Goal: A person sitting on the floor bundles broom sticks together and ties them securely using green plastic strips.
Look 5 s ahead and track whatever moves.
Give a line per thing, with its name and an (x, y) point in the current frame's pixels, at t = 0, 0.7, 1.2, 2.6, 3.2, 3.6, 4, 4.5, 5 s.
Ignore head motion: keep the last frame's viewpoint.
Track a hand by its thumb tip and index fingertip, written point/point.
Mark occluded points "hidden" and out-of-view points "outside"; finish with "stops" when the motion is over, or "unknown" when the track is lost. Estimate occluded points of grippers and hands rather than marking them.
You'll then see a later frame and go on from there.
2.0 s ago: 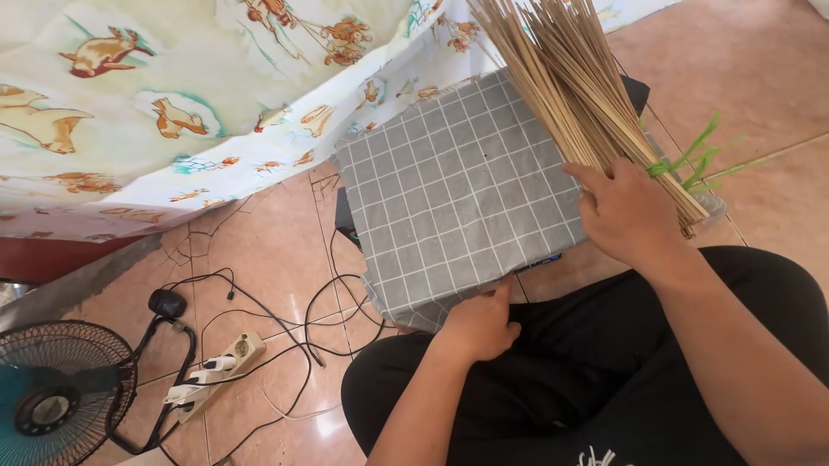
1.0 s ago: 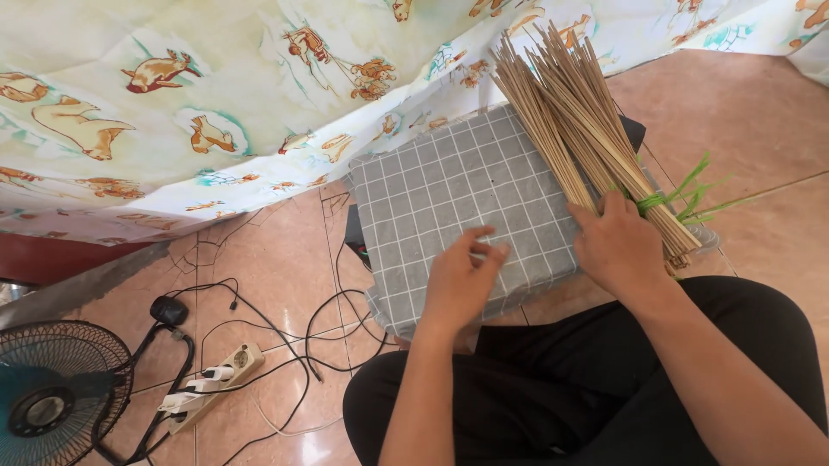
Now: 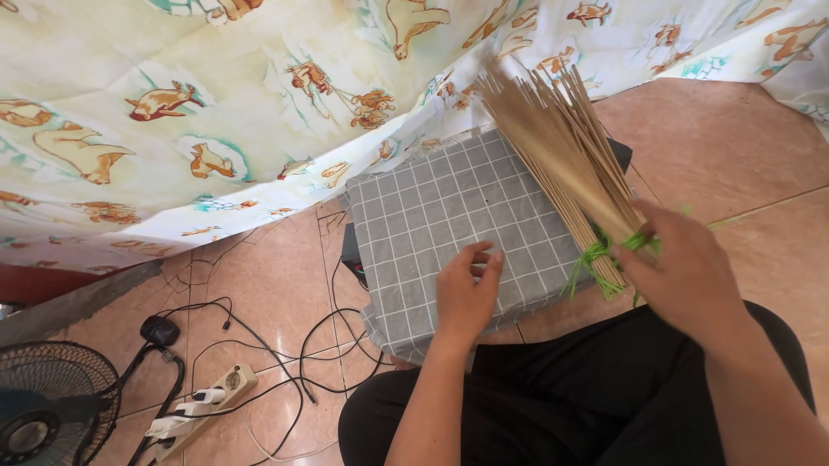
bundle of broom sticks: (565, 168) (394, 203) (400, 211) (349, 215) (368, 205) (380, 219) (374, 215) (319, 226) (302, 244)
green plastic strip: (635, 242) (493, 305) (485, 320) (486, 291) (492, 291) (501, 288) (494, 286) (497, 265) (500, 273)
left hand: (499, 259)/(491, 246) (473, 246)/(465, 228) (454, 246)/(443, 231) (430, 225)/(426, 226) (444, 226)/(439, 230) (440, 233)/(433, 211) (436, 223)/(434, 200) (436, 223)/(434, 210) (432, 226)/(438, 228)
right hand: (622, 254)/(635, 205) (520, 308)/(508, 296) (522, 318)/(498, 293) (495, 334)/(496, 335) (504, 298)/(492, 299) (533, 263)/(523, 272) (614, 182)/(555, 215) (522, 267)/(537, 223) (471, 278)/(473, 248)

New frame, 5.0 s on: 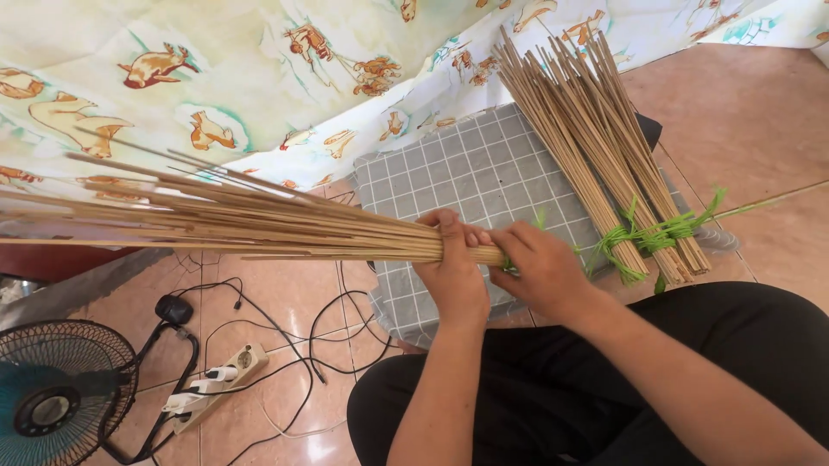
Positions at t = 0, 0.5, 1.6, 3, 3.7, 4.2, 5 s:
bundle of broom sticks: (311, 230) (241, 296) (432, 232) (406, 233) (412, 232) stops
bundle of broom sticks: (639, 153) (639, 153) (639, 153) (639, 153) (639, 153) (667, 139) (458, 171)
green plastic strip: (513, 263) (554, 214) (547, 196) stops
green plastic strip: (684, 225) (684, 225) (684, 225) (684, 225) (684, 225) (706, 257) (565, 280)
left hand: (444, 214)/(450, 215) (320, 237)/(333, 244) (458, 237)/(439, 229) (419, 252)/(391, 235) (422, 246)/(393, 231) (438, 244)/(402, 222) (505, 220)/(506, 210)
right hand: (483, 268)/(486, 236) (538, 205)/(551, 197) (486, 312)/(506, 255) (497, 288)/(493, 255) (677, 199)/(693, 172) (688, 203)/(705, 182) (519, 288)/(517, 222)

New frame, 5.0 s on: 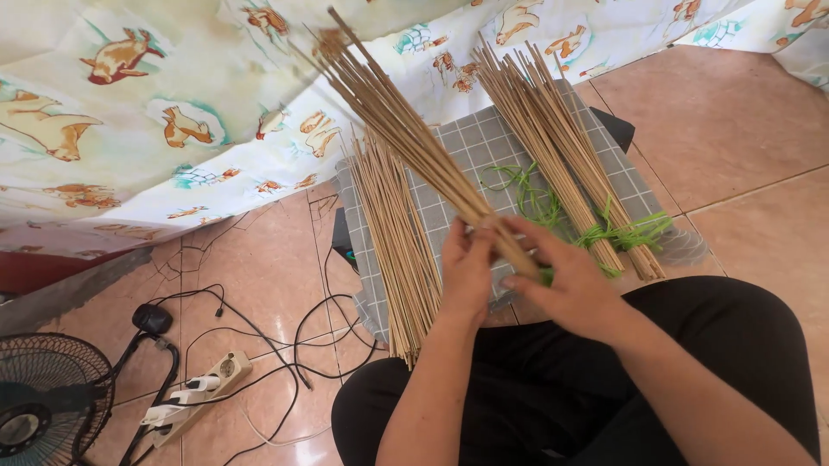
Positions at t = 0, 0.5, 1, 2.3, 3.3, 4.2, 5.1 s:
bundle of broom sticks: (440, 171) (367, 182) (349, 194) (350, 194) (329, 215) (329, 203) (366, 244)
green plastic strip: (545, 276) (489, 289) (480, 287) (488, 281) (473, 282) (496, 269) (542, 195)
left hand: (489, 219)/(491, 209) (442, 210)/(434, 205) (420, 203)/(427, 186) (407, 198)/(425, 191) (388, 212)/(397, 197) (401, 208)/(429, 192) (381, 225)/(415, 230)
right hand: (504, 285)/(501, 220) (513, 272)/(503, 265) (506, 285)/(498, 280) (507, 280)/(505, 277) (596, 193)/(543, 174) (491, 285)/(480, 258) (542, 181)/(555, 140)

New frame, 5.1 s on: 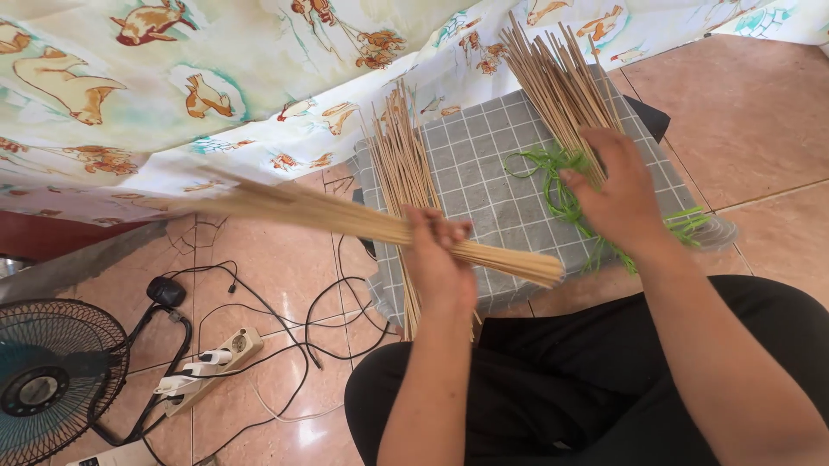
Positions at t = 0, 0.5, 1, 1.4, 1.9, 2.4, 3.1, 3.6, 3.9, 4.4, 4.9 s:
bundle of broom sticks: (382, 228) (466, 214) (477, 206) (465, 197) (460, 197) (450, 174) stops
bundle of broom sticks: (595, 119) (595, 119) (595, 119) (595, 119) (595, 119) (595, 119) (618, 147) (668, 138) (640, 140) (519, 156) (444, 155)
green plastic strip: (681, 224) (681, 224) (681, 224) (681, 224) (681, 224) (681, 224) (651, 232) (710, 247) (722, 277) (578, 292) (542, 270)
left hand: (398, 209)/(433, 215) (499, 208)/(502, 230) (499, 210)/(460, 202) (504, 221)/(479, 202) (507, 225)/(488, 204) (513, 250)/(495, 213) (530, 253)/(505, 214) (530, 255)/(505, 216) (545, 236)/(525, 202) (552, 234)/(547, 212) (508, 211)/(499, 210)
right hand: (566, 171)/(581, 129) (499, 296)/(501, 233) (489, 275)/(495, 228) (484, 289)/(474, 265) (503, 285)/(490, 270) (652, 179)/(646, 159) (628, 202)/(647, 166) (681, 203)/(691, 173) (686, 235)/(680, 172) (563, 228)/(543, 192) (538, 277)/(529, 220)

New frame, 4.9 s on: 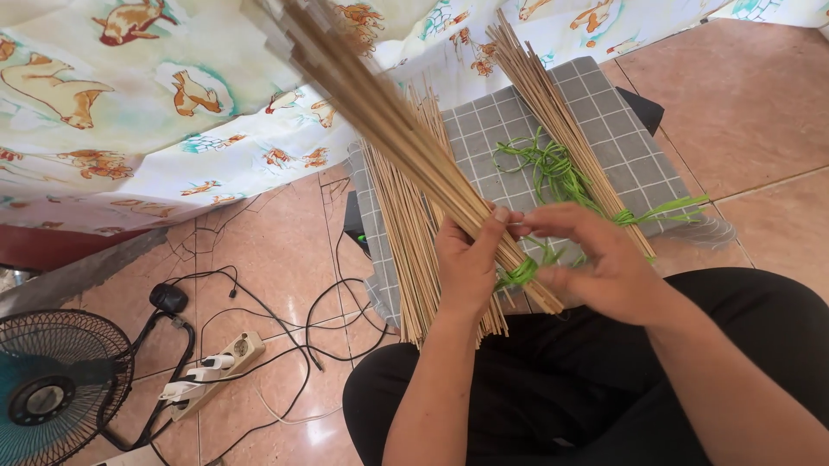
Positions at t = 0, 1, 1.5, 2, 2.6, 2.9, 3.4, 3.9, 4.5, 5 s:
bundle of broom sticks: (421, 158) (368, 215) (356, 176) (358, 172) (421, 194) (421, 198) (434, 201) (397, 196) (337, 200) (326, 224)
green plastic strip: (522, 272) (525, 264) (496, 286) (492, 290) (494, 302) (495, 302) (499, 307) (506, 297) (518, 263) (526, 277)
left hand: (502, 210)/(493, 210) (460, 210)/(449, 222) (427, 203)/(446, 182) (438, 199)/(452, 190) (455, 199)/(478, 196) (452, 197)/(477, 193) (452, 197)/(489, 187) (434, 195)/(465, 173) (435, 200)/(454, 212) (420, 208)/(438, 218)
right hand: (533, 277)/(523, 219) (553, 243)/(542, 254) (518, 289)/(509, 272) (512, 278)/(508, 278) (520, 295)/(520, 299) (524, 292)/(514, 298) (529, 280)/(528, 285) (624, 199)/(548, 234) (511, 292)/(511, 247) (499, 272)/(498, 237)

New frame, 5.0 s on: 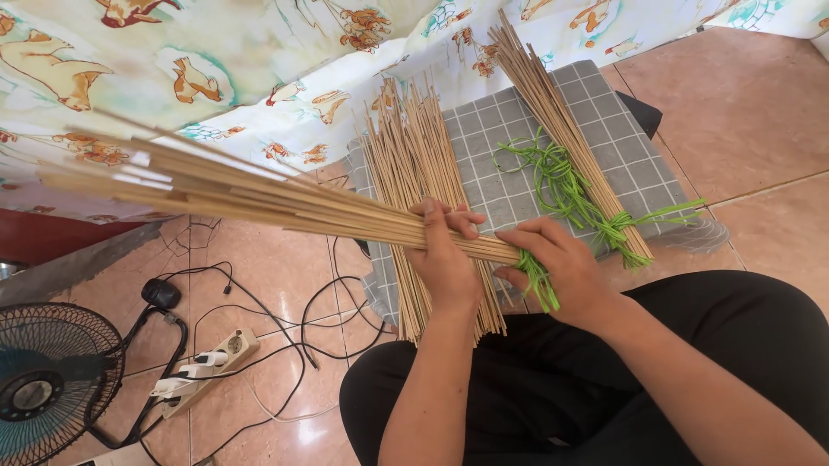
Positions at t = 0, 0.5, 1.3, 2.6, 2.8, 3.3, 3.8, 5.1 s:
bundle of broom sticks: (330, 214) (270, 253) (459, 200) (451, 200) (459, 195) stops
bundle of broom sticks: (570, 140) (570, 140) (570, 140) (570, 140) (570, 140) (578, 136) (624, 119) (412, 180)
green plastic strip: (532, 269) (568, 228) (570, 207) stops
green plastic strip: (618, 224) (618, 224) (618, 224) (618, 224) (618, 224) (627, 236) (673, 215) (507, 287)
left hand: (423, 202)/(441, 212) (339, 216)/(363, 222) (491, 210)/(486, 209) (438, 228)/(423, 227) (435, 212)/(418, 199) (482, 230)/(462, 202) (482, 250)/(461, 206) (468, 207)/(456, 183)
right hand: (500, 268)/(499, 233) (537, 224)/(541, 194) (494, 293)/(494, 223) (525, 246)/(523, 205) (581, 214)/(572, 187) (612, 213)/(622, 176) (665, 188)/(666, 152) (531, 286)/(514, 262)

